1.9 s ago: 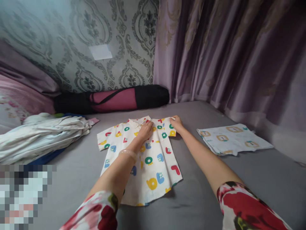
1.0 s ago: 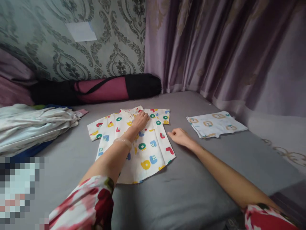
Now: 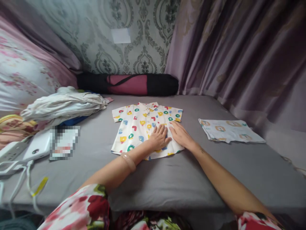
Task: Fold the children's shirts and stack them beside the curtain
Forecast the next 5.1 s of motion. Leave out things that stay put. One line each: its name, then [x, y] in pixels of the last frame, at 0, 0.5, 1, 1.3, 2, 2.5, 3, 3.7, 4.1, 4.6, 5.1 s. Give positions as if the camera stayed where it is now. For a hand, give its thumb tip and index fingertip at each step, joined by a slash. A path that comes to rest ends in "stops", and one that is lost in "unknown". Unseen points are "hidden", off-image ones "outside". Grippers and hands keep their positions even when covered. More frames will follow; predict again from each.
left hand: [171, 139]/[167, 129] [129, 138]/[130, 137] [120, 139]/[115, 144] [116, 140]/[112, 141] [130, 120]/[131, 117] [136, 109]/[136, 109] [142, 108]/[139, 104] [159, 110]/[158, 107] [160, 110]/[159, 108] [182, 116]/[179, 115] [179, 115]/[179, 114]
right hand: [172, 128]/[170, 124] [162, 131]/[165, 123] [137, 136]/[139, 127] [136, 141]/[137, 131] [151, 128]/[154, 121] [151, 129]/[154, 122] [151, 129]/[154, 122] [151, 128]/[154, 122] [155, 133]/[157, 124] [179, 133]/[179, 135] [179, 140]/[179, 141]

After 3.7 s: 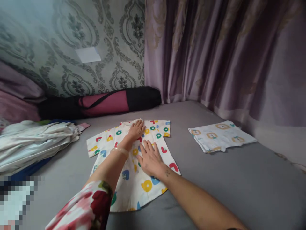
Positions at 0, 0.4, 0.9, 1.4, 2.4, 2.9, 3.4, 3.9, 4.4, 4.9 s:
white children's shirt with colorful letters: [134, 158] [133, 157] [133, 157] [133, 157] [130, 160] [129, 161] stops
left hand: [145, 126]/[144, 122] [146, 127]/[145, 123] [171, 129]/[168, 128] [168, 127]/[168, 126] [135, 130]/[135, 130] [135, 135]/[137, 129] [129, 154]/[132, 144] [134, 181]/[133, 167] [129, 180]/[130, 168] [122, 179]/[125, 166]
right hand: [137, 155]/[141, 144] [143, 161]/[144, 147] [171, 153]/[172, 155] [173, 163]/[173, 163] [162, 176]/[152, 164] [154, 168]/[150, 160] [144, 162]/[146, 147] [136, 144]/[138, 135] [129, 133]/[131, 126] [132, 125]/[137, 119]

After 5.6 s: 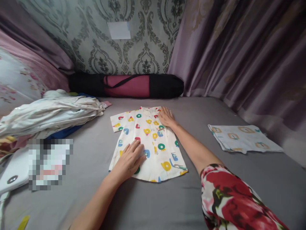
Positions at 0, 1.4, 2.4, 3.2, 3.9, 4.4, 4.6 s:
white children's shirt with colorful letters: [146, 142] [145, 142] [147, 142] [154, 143] stops
left hand: [143, 157]/[145, 147] [120, 149]/[116, 150] [120, 149]/[118, 153] [138, 146]/[138, 149] [147, 174]/[145, 148] [146, 168]/[145, 160] [144, 170]/[143, 162]
right hand: [158, 114]/[161, 109] [156, 141]/[159, 143] [114, 126]/[112, 126] [153, 118]/[153, 111] [140, 117]/[141, 110] [139, 115]/[141, 110] [135, 113]/[138, 108]

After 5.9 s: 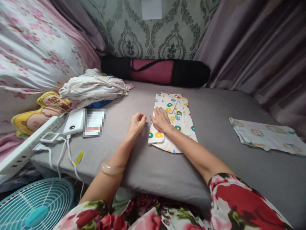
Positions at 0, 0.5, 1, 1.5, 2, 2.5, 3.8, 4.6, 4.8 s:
white children's shirt with colorful letters: [172, 122] [174, 122] [174, 124] [173, 126] [173, 126] [174, 123] [175, 123] [177, 117] [176, 115]
left hand: [146, 116]/[146, 118] [146, 117]/[146, 119] [162, 129]/[162, 125] [165, 138]/[167, 128] [164, 138]/[167, 128] [163, 138]/[165, 129] [158, 144]/[164, 144] [158, 127]/[155, 130] [158, 124]/[155, 126]
right hand: [151, 116]/[155, 109] [146, 129]/[150, 121] [166, 109]/[170, 102] [165, 103]/[167, 100] [170, 100]/[173, 97] [169, 123]/[167, 115] [200, 149]/[195, 149] [199, 137]/[194, 137] [196, 127]/[193, 125]

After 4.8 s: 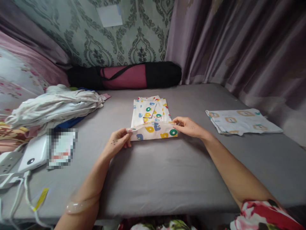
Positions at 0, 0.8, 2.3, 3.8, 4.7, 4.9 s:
left hand: [133, 133]/[133, 136] [132, 132]/[134, 129] [127, 133]/[133, 129] [138, 138]/[140, 135] [128, 135]/[136, 129] [130, 138]/[136, 133]
right hand: [173, 127]/[171, 126] [166, 129]/[162, 122] [138, 143]/[137, 132] [166, 138]/[163, 127] [179, 130]/[167, 123] [181, 133]/[168, 128]

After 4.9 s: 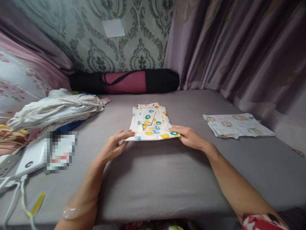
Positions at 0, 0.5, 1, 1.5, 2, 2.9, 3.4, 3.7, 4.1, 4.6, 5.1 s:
white children's shirt with colorful letters: [151, 123] [153, 147] [152, 135] stops
left hand: [130, 141]/[136, 136] [121, 170]/[128, 170] [133, 128]/[135, 127] [133, 125]/[135, 126] [132, 125]/[130, 123] [141, 132]/[143, 129] [151, 130]/[149, 124] [150, 129]/[146, 122] [148, 129]/[141, 122] [145, 128]/[137, 123] [140, 133]/[136, 126]
right hand: [179, 136]/[167, 131] [191, 162]/[189, 167] [173, 125]/[171, 128] [171, 124]/[171, 125] [173, 124]/[172, 123] [147, 131]/[146, 123] [154, 131]/[152, 123] [154, 129]/[154, 122] [156, 128]/[159, 120] [160, 127]/[165, 120] [157, 129]/[159, 120]

